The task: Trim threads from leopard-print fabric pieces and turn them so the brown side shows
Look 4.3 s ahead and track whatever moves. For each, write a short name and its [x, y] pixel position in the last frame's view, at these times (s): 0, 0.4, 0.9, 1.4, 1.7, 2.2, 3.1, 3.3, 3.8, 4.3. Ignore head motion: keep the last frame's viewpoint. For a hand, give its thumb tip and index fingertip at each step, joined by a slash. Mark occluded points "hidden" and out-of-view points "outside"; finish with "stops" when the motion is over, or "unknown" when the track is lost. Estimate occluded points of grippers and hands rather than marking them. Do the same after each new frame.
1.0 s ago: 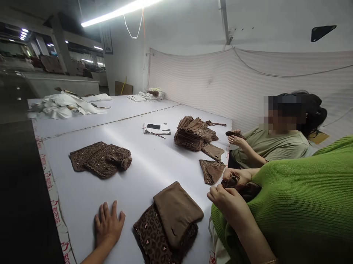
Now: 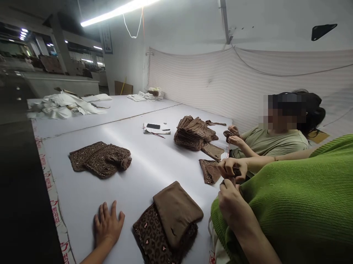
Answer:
right hand: [214, 194]/[215, 202] [223, 193]/[217, 197] [218, 198]/[216, 197] [188, 247]/[186, 236] outside outside/[174, 259] [206, 208]/[201, 202] [180, 243]/[177, 237] outside/[159, 260] [179, 187]/[176, 184]

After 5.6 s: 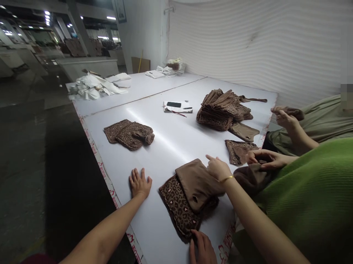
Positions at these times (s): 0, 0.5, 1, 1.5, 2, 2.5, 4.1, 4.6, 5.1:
right hand: [203, 170]/[201, 165] [238, 186]/[233, 181] [197, 217]/[198, 208] [198, 166]/[200, 163] [198, 192]/[194, 187] [234, 179]/[226, 173] [219, 144]/[212, 141] unknown

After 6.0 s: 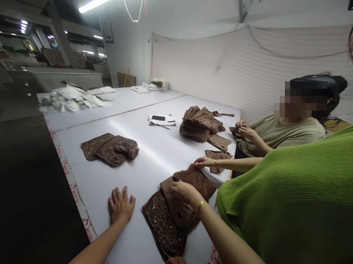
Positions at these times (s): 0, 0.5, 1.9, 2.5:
right hand: [170, 188]/[167, 186] [166, 177]/[163, 174] [202, 157]/[196, 155] [182, 197]/[179, 194]

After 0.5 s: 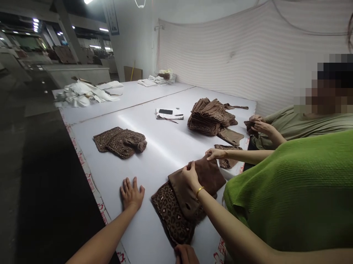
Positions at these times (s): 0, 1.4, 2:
right hand: [175, 170]/[171, 167] [213, 151]/[207, 149] [190, 191]/[187, 188]

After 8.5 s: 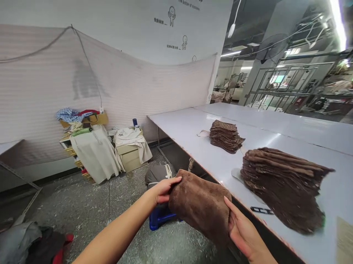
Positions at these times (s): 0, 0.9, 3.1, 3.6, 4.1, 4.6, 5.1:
plain brown fabric piece with a slit: [201, 205] [203, 136] [188, 136] stops
leopard-print fabric piece: [223, 125] [223, 125] [223, 125] [220, 123] [205, 152] stops
left hand: [182, 180]/[186, 184] [202, 137]/[204, 135] unknown
right hand: [222, 197]/[217, 195] [213, 141]/[214, 140] unknown

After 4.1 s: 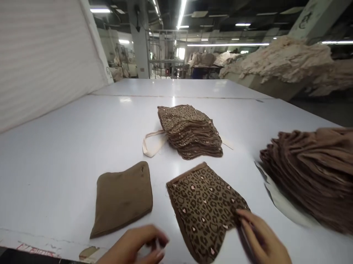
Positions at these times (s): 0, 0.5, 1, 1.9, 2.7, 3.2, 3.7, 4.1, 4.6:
leopard-print fabric piece: [207, 209] [201, 207] [202, 203] [208, 203] [205, 201] [206, 203] [206, 204] [205, 206] [208, 213]
right hand: [242, 223]/[236, 213] [249, 205]/[247, 209] [242, 204]/[241, 208] [243, 202]/[239, 205] unknown

